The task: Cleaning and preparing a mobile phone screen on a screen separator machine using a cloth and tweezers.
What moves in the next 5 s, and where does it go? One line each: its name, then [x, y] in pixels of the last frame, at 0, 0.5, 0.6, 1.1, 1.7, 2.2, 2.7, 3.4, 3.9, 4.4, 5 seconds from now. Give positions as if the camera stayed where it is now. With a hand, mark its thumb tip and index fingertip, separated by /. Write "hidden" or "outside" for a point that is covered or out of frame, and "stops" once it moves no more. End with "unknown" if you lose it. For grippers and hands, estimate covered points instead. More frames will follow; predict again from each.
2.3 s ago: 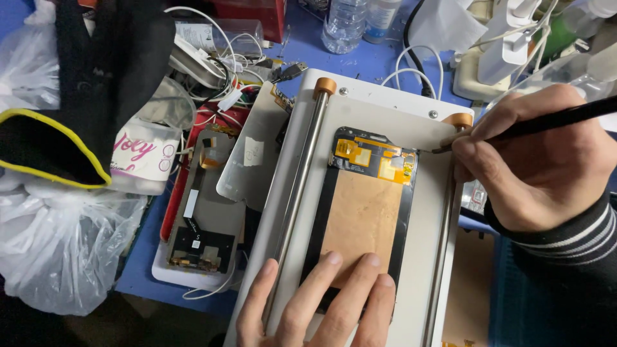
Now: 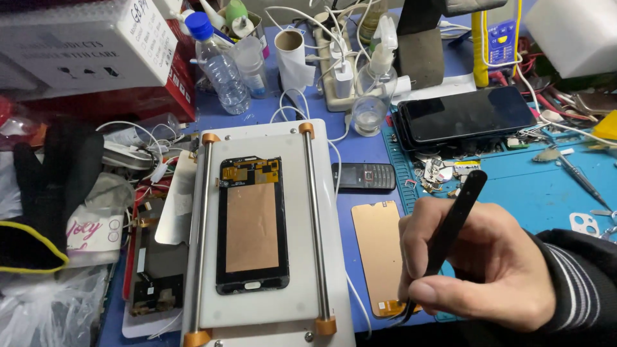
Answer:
black tweezers: [446, 239] [447, 248] [444, 267] [447, 177] [335, 145] [339, 171] [338, 167] [333, 150] [356, 136] [339, 139] [331, 149]
right hand: [421, 290]/[422, 273] [432, 289]/[437, 284] [434, 302]/[440, 294] [456, 179]/[458, 155] [328, 168]/[328, 147] [332, 182]/[334, 179] [331, 177]/[334, 174] [324, 158]/[328, 153] [343, 144]/[345, 147] [326, 146]/[329, 141] [322, 163]/[327, 162]

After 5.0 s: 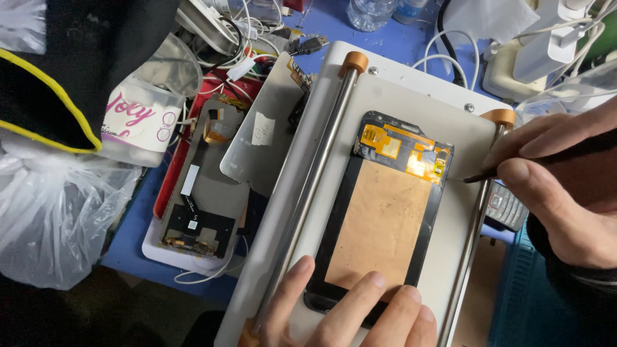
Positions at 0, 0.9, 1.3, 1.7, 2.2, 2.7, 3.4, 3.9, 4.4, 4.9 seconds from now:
black tweezers: [548, 159] [551, 144] [557, 137] [555, 143] [548, 153] [552, 161] outside outside outside outside
left hand: [414, 295]/[419, 291] [412, 296]/[416, 292] [415, 298]/[419, 294] [418, 299]/[421, 297] [414, 297]/[418, 296] [417, 296]/[420, 295] [442, 342]/[461, 345] unknown
right hand: [509, 168]/[516, 170] [516, 148]/[525, 140] [524, 141]/[536, 121] [525, 147]/[536, 132] [529, 158]/[556, 145] [521, 161]/[550, 155] outside outside outside outside

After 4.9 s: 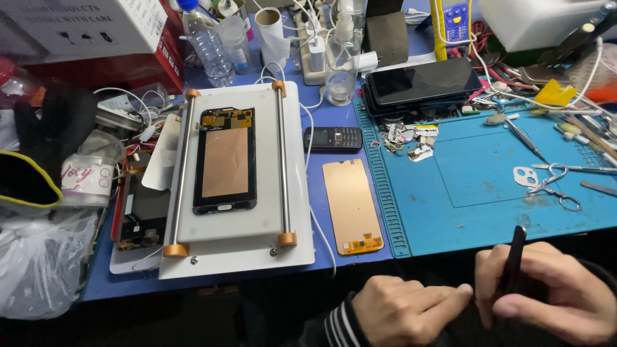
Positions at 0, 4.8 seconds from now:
black tweezers: [511, 270] outside
left hand: [447, 299]/[462, 282] outside
right hand: [496, 303]/[487, 297] outside

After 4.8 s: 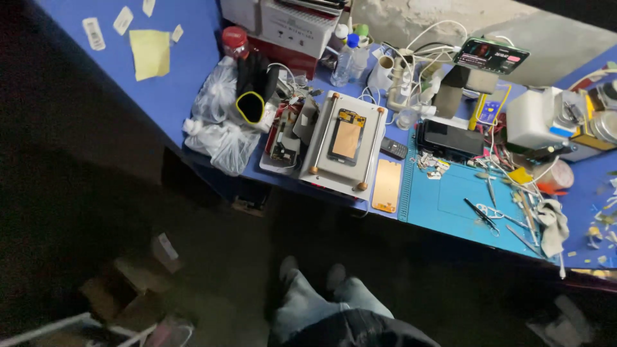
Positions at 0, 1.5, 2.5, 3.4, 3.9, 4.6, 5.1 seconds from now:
black glove with yellow cuff: [252, 89] [330, 260] [519, 266] [531, 289] [544, 253] [482, 247] [519, 250]
left hand: [262, 316]/[262, 306] [416, 263]/[408, 269] [570, 344]/[554, 346] [567, 283]/[558, 295] [574, 300]/[579, 275] [511, 258]/[515, 255] [504, 266]/[510, 261]
right hand: [426, 343]/[426, 330] [388, 285]/[387, 292] outside/[589, 199] [615, 253]/[594, 245] [592, 228]/[576, 229] [513, 215]/[498, 203] outside/[581, 202]

